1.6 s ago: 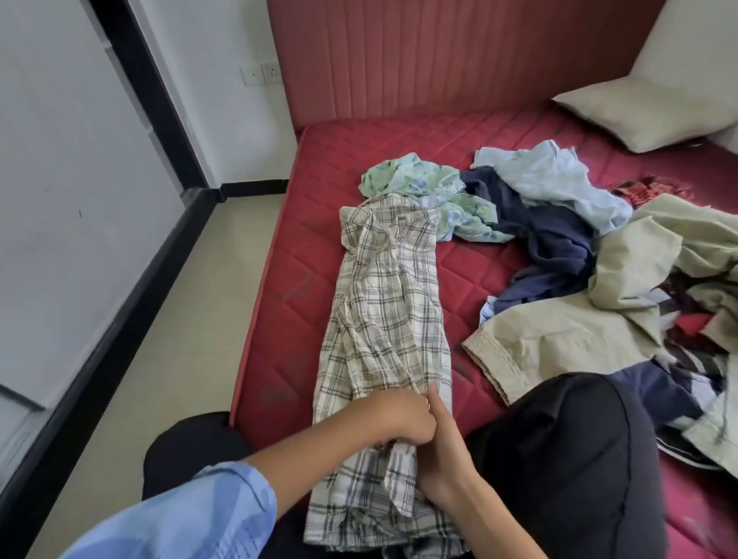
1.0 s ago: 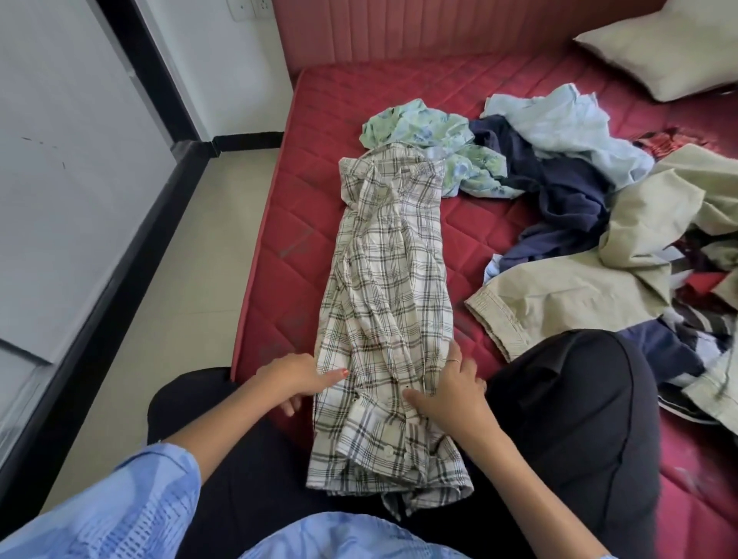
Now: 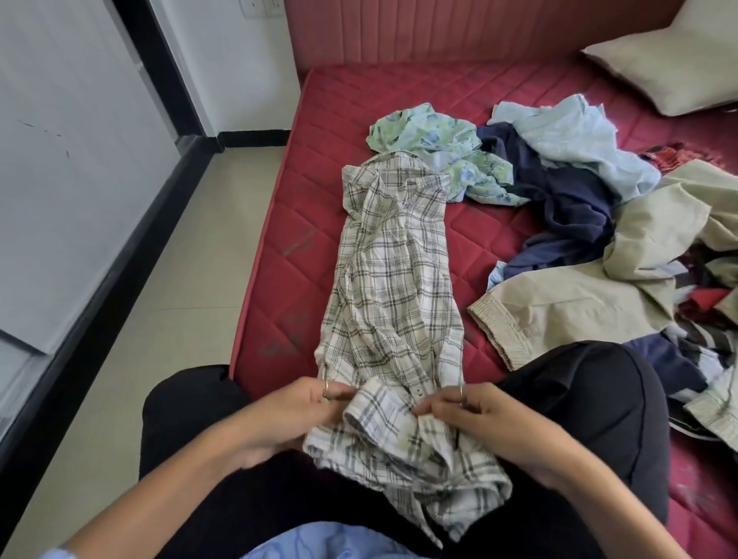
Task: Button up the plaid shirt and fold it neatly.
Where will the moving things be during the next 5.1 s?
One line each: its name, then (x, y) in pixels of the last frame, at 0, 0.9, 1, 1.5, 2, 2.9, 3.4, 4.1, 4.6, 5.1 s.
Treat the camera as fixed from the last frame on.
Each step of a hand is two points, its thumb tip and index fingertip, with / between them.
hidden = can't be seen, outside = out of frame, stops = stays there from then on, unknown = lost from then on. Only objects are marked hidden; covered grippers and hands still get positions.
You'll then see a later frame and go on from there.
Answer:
white plaid shirt: (394, 317) (395, 246) (395, 245) (397, 245) (396, 241) (396, 220) (398, 234) (390, 240) (430, 232) (630, 333)
left hand: (371, 411)/(381, 399) (355, 245)/(346, 234) (369, 249)/(368, 239) (383, 234)/(375, 248) (368, 237)/(364, 224) (399, 225)/(399, 263) (330, 267)/(359, 277) (359, 267)/(354, 280) (378, 170)/(379, 181) (631, 264)/(635, 229)
right hand: (425, 402)/(411, 408) (421, 265)/(438, 278) (424, 267)/(440, 279) (427, 270)/(433, 282) (364, 303)/(383, 277) (387, 284)/(396, 285) (378, 185)/(395, 192) (384, 320)/(384, 264) (424, 228)/(426, 240) (648, 293)/(615, 278)

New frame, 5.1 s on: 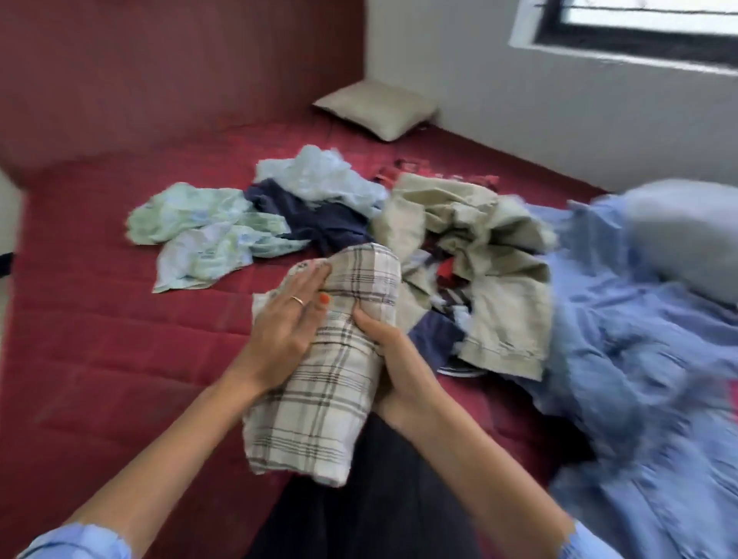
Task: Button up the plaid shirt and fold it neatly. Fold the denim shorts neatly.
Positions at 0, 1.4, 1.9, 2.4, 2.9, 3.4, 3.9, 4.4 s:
white plaid shirt: (329, 363) outside outside (727, 499) hidden hidden hidden hidden
blue denim shorts: (657, 461) (631, 492) (491, 387) (356, 286) (270, 278) (184, 428) (196, 494) (200, 483)
left hand: (326, 295)/(328, 260) (590, 331)/(584, 349) unknown
right hand: (345, 313)/(327, 308) outside unknown

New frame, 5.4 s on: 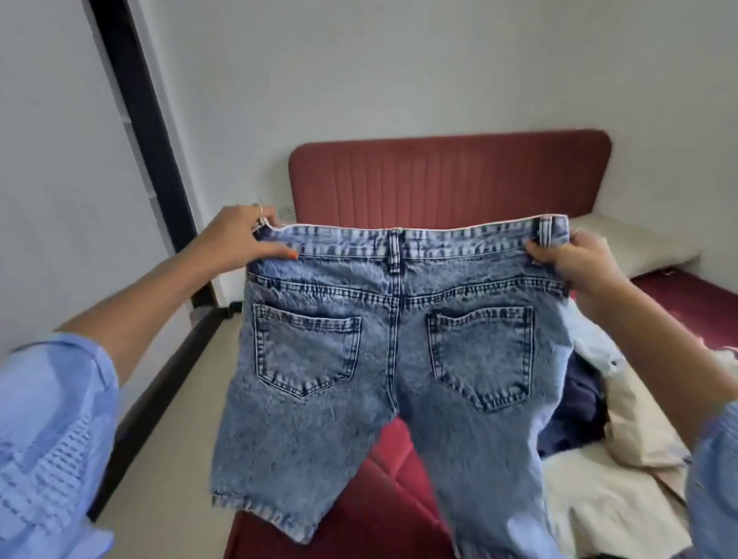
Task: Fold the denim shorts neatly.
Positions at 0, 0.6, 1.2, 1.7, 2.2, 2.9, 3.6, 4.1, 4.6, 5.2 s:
blue denim shorts: (394, 357) (423, 461) outside outside outside outside outside outside outside (312, 551)
left hand: (295, 257)/(278, 236) (260, 526)/(264, 517) outside outside outside outside outside (231, 532)/(241, 521) outside outside
right hand: (519, 248)/(526, 240) (615, 475)/(602, 456) outside outside outside outside outside outside (274, 508)/(276, 500) (313, 553)/(312, 520)

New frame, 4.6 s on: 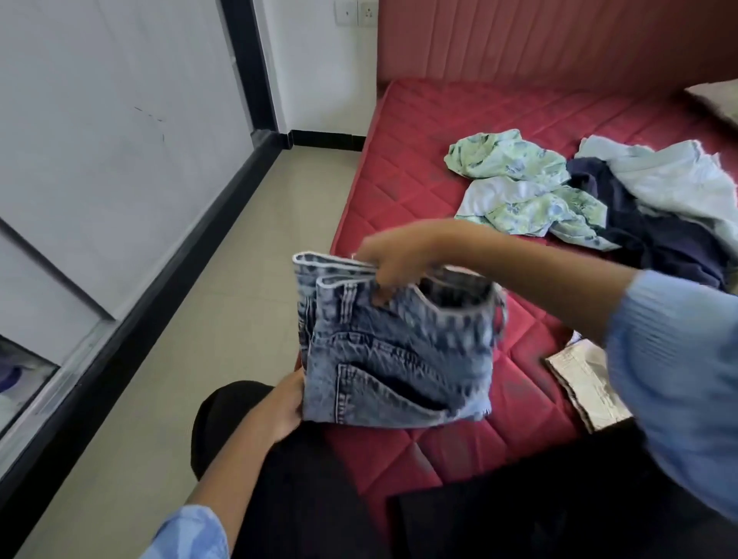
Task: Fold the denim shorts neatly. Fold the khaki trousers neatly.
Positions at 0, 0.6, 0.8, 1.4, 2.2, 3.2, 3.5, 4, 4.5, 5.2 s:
blue denim shorts: (398, 352) (381, 346) (380, 347) (436, 311) outside outside outside outside hidden hidden
khaki trousers: (594, 380) (594, 380) (594, 380) (594, 380) (594, 380) (594, 380) (594, 380) (594, 380) outside outside
left hand: (318, 370)/(335, 375) (331, 366)/(335, 369) (323, 373)/(330, 377) (447, 311)/(428, 273) outside outside outside outside outside (637, 219)/(649, 241)
right hand: (375, 295)/(376, 290) (388, 346)/(385, 323) (385, 345)/(377, 315) (464, 329)/(453, 300) unknown

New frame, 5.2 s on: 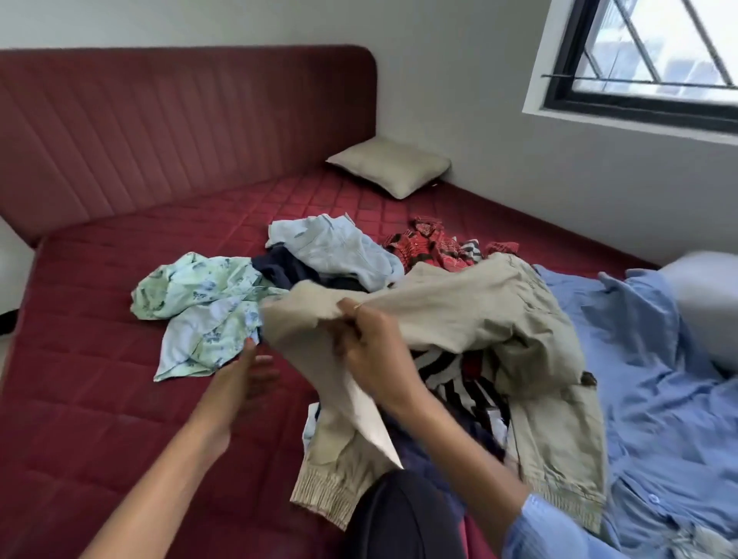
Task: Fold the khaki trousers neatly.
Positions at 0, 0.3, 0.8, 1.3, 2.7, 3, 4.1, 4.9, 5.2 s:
khaki trousers: (455, 317) (396, 386) (274, 528) (293, 498) (210, 402) outside hidden outside outside

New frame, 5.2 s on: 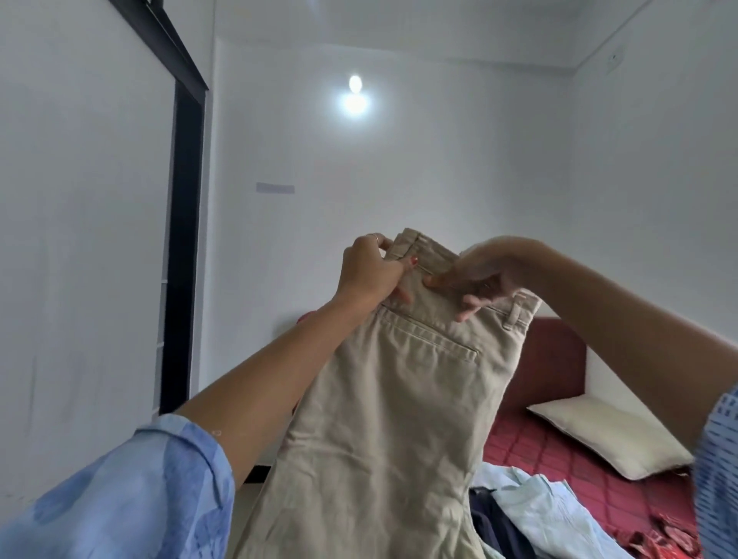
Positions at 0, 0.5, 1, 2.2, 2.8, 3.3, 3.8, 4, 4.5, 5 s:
khaki trousers: (386, 444) (408, 336) (341, 252) (424, 181) (452, 277) (408, 246) (402, 454) outside outside outside
left hand: (415, 255)/(400, 255) (364, 210)/(326, 217) (288, 169)/(308, 197) (300, 15)/(196, 94) (365, 324)/(343, 345) (342, 255)/(337, 264) (324, 549)/(325, 547) outside outside outside
right hand: (425, 290)/(438, 302) (395, 111)/(416, 120) outside outside outside (494, 21)/(495, 30) (392, 317)/(414, 327) outside outside outside

